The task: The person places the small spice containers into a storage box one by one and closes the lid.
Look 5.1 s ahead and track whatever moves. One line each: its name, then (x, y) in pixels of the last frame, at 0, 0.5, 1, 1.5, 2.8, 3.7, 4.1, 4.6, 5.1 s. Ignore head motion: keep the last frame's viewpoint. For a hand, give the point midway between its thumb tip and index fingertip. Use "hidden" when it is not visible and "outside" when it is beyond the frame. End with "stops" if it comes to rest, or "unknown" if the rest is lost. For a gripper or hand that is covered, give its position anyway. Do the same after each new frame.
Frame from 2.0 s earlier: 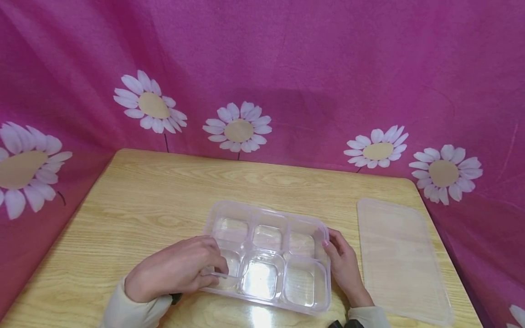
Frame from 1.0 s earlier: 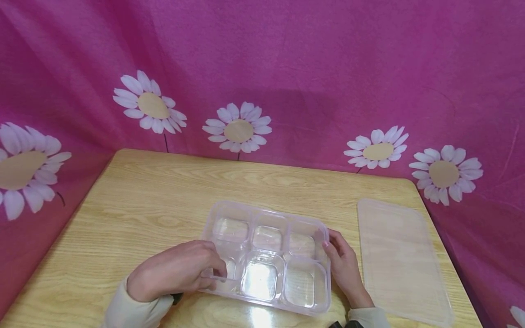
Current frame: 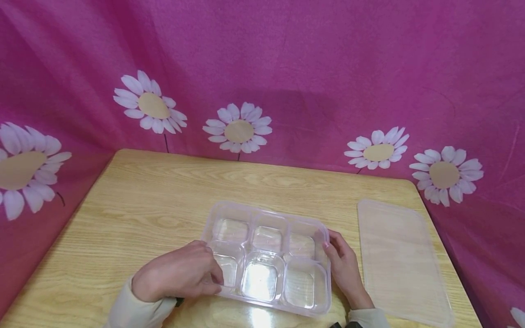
left hand: (218, 285) (218, 285) (227, 287) (226, 286) (235, 279) (236, 270) (240, 247) (220, 213) (221, 206)

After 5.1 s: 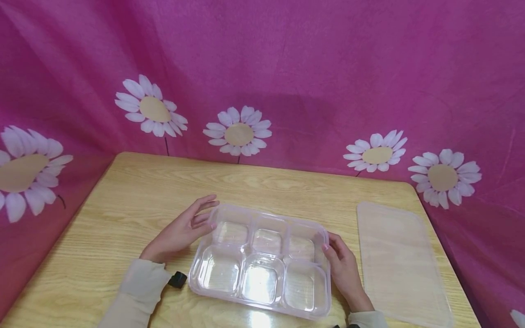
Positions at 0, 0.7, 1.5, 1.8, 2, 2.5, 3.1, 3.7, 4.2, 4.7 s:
right hand: (322, 234) (322, 234) (322, 234) (323, 234) (323, 234) (322, 234) (323, 233) (341, 229) (356, 238) (359, 246)

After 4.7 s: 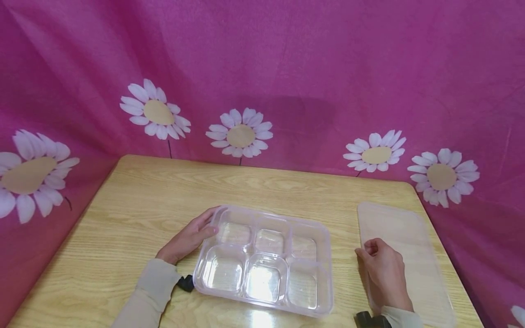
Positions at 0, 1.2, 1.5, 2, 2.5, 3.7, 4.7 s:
translucent rectangular plastic lid: (402, 262) (382, 247) (380, 242) (389, 238) (390, 226) (293, 220) (270, 236)
left hand: (227, 215) (227, 214) (228, 214) (229, 215) (227, 213) (232, 205) (223, 198)
right hand: (361, 245) (366, 242) (371, 235) (386, 220) (404, 210) (344, 200) (314, 197)

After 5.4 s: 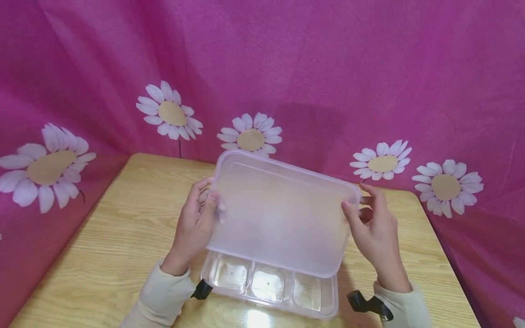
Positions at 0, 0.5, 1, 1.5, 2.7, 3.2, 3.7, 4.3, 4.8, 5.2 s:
translucent rectangular plastic lid: (281, 215) (283, 231) (277, 247) (275, 255) (275, 260) stops
left hand: (222, 185) (232, 199) (230, 217) (227, 227) (225, 230) (225, 229) (225, 231) (227, 231) (230, 229) (232, 229)
right hand: (349, 194) (345, 205) (338, 216) (335, 225) (334, 229) (333, 229) stops

